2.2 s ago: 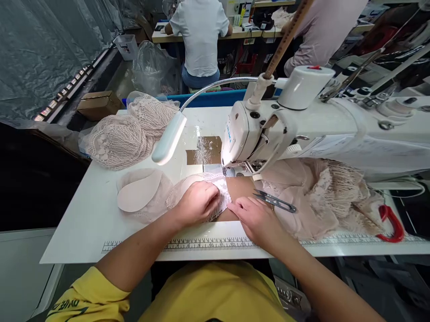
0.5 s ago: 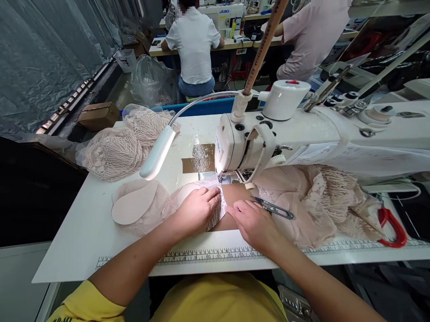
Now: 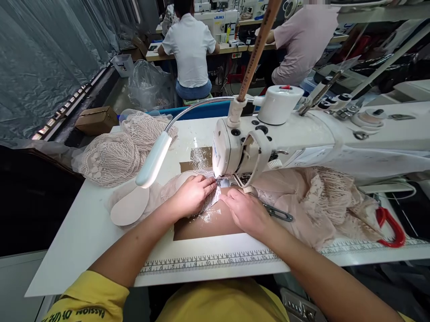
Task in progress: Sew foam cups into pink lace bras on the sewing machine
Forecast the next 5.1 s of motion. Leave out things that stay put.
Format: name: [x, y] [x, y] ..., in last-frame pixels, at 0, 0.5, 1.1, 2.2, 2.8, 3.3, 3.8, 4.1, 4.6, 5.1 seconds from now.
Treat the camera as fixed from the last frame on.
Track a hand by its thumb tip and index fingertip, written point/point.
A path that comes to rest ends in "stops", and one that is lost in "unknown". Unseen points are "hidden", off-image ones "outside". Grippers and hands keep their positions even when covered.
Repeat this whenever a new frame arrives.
pink lace bra piece with foam cup: [188, 186] [189, 182] [188, 177] [200, 212] [198, 208] [197, 206] stops
left hand: [207, 194]/[218, 184] [210, 195]/[219, 190] [205, 189]/[217, 182] [209, 202]/[218, 191] [196, 184]/[192, 185] [195, 187]/[197, 185] [205, 198]/[205, 192] [208, 201]/[206, 200] [196, 198]/[195, 189] [215, 205]/[219, 199]
right hand: [233, 203]/[222, 201] [232, 199]/[218, 190] [232, 197]/[218, 190] [229, 198]/[219, 196] [222, 208]/[216, 207] [217, 225]/[214, 220] [221, 211]/[216, 209] [224, 206]/[220, 205] stops

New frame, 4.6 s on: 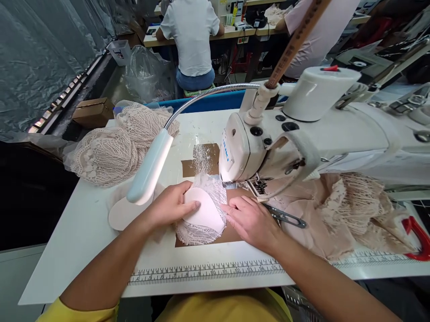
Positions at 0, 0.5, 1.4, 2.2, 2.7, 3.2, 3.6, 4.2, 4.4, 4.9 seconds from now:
pink lace bra piece with foam cup: [201, 209] [201, 208] [202, 203] [200, 189] [198, 186] [199, 187] [198, 186] stops
left hand: [200, 202]/[199, 191] [221, 210]/[225, 202] [219, 204]/[227, 194] [218, 199]/[225, 190] [217, 203]/[222, 192] [218, 205]/[225, 198] [220, 206]/[226, 199] [220, 208]/[226, 195] [207, 212]/[219, 205] [206, 204]/[211, 206]
right hand: [230, 213]/[223, 210] [231, 212]/[224, 211] [235, 201]/[224, 190] [236, 200]/[223, 193] [236, 198]/[225, 188] [236, 201]/[224, 194] [237, 202]/[223, 195] [237, 199]/[225, 191] [235, 199]/[227, 190] [223, 202]/[225, 209]

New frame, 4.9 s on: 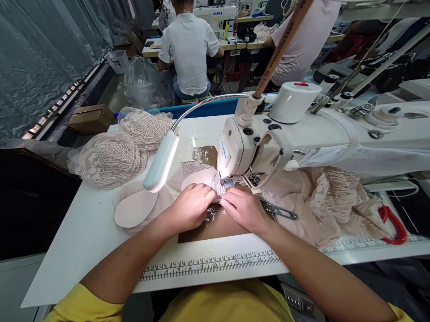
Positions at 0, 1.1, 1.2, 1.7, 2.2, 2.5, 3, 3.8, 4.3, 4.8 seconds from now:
pink lace bra piece with foam cup: [200, 182] [200, 181] [200, 180] [199, 178] [196, 172] [189, 167] [189, 160] stops
pink lace bra piece with foam cup: [136, 207] [136, 207] [136, 207] [136, 207] [136, 207] [136, 207] [130, 208] [224, 237] [221, 222] [218, 220]
left hand: [207, 201]/[211, 203] [217, 205]/[221, 202] [217, 204]/[221, 199] [216, 201]/[222, 196] [210, 190]/[215, 184] [201, 182]/[206, 175] [133, 191]/[123, 190] [212, 216]/[217, 215] [205, 190]/[204, 185] [205, 195]/[210, 193]
right hand: [223, 199]/[225, 206] [233, 202]/[222, 195] [233, 200]/[222, 192] [234, 201]/[223, 197] [233, 199]/[220, 190] [232, 199]/[221, 192] [230, 201]/[221, 195] [238, 202]/[232, 204] [229, 212]/[231, 220] [229, 211]/[229, 215]

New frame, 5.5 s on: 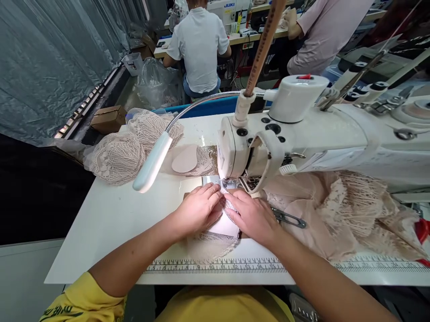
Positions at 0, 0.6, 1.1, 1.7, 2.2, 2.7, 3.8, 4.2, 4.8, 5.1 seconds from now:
pink lace bra piece with foam cup: [214, 224] [207, 215] [200, 208] [200, 206] [199, 205] [201, 203] [200, 189] stops
left hand: [221, 210]/[223, 195] [216, 206]/[224, 187] [218, 208]/[226, 197] [218, 204]/[224, 192] [220, 208]/[228, 196] [219, 202]/[226, 191] [218, 208]/[219, 196] [214, 198]/[209, 203] [218, 209]/[225, 197] [221, 209]/[226, 192]
right hand: [229, 207]/[224, 195] [229, 202]/[224, 191] [237, 198]/[226, 195] [236, 199]/[225, 195] [235, 198]/[224, 192] [234, 196]/[225, 190] [235, 198]/[226, 193] [234, 202]/[223, 197] [229, 208]/[221, 205] [229, 204]/[222, 198]

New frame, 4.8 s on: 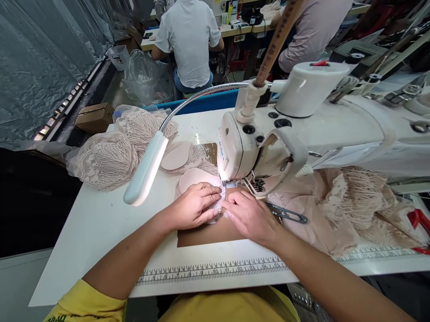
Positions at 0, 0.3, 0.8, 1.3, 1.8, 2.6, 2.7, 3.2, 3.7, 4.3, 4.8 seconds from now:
pink lace bra piece with foam cup: [200, 190] [199, 189] [200, 189] [200, 188] [200, 187] [200, 187] [200, 187] [200, 186] [200, 184] [198, 180] [196, 175]
left hand: [219, 211]/[226, 198] [222, 211]/[226, 193] [216, 211]/[222, 205] [217, 215]/[221, 213] [215, 216]/[218, 216] [218, 204]/[225, 195] [219, 203]/[225, 193] [219, 203]/[224, 191] [219, 201]/[224, 189] [214, 198]/[224, 190] [213, 192]/[222, 183]
right hand: [230, 209]/[221, 205] [230, 205]/[222, 199] [228, 216]/[222, 211] [224, 226]/[220, 220] [226, 224]/[221, 221] [234, 218]/[225, 218] [234, 218]/[226, 218] [236, 216]/[228, 218] [237, 210]/[227, 211] [239, 198]/[225, 191] [238, 200]/[225, 192]

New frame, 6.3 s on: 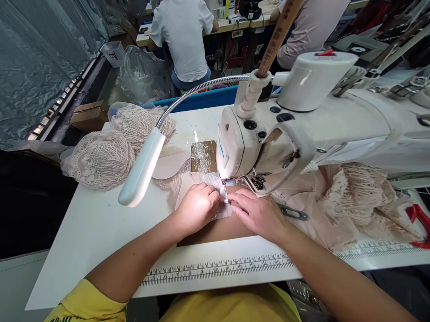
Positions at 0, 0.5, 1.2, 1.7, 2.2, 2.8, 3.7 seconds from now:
pink lace bra piece with foam cup: [199, 195] [199, 197] [198, 194] [195, 186] [194, 180] [189, 174] [186, 169]
left hand: [220, 200]/[217, 203] [222, 205]/[223, 199] [220, 204]/[226, 192] [215, 200]/[225, 189] [216, 199]/[225, 192] [212, 193]/[224, 189] [201, 185]/[207, 182]
right hand: [237, 203]/[228, 198] [232, 206]/[230, 209] [234, 204]/[229, 203] [234, 203]/[227, 200] [235, 202]/[227, 196] [235, 197]/[224, 189] [263, 210]/[254, 204]

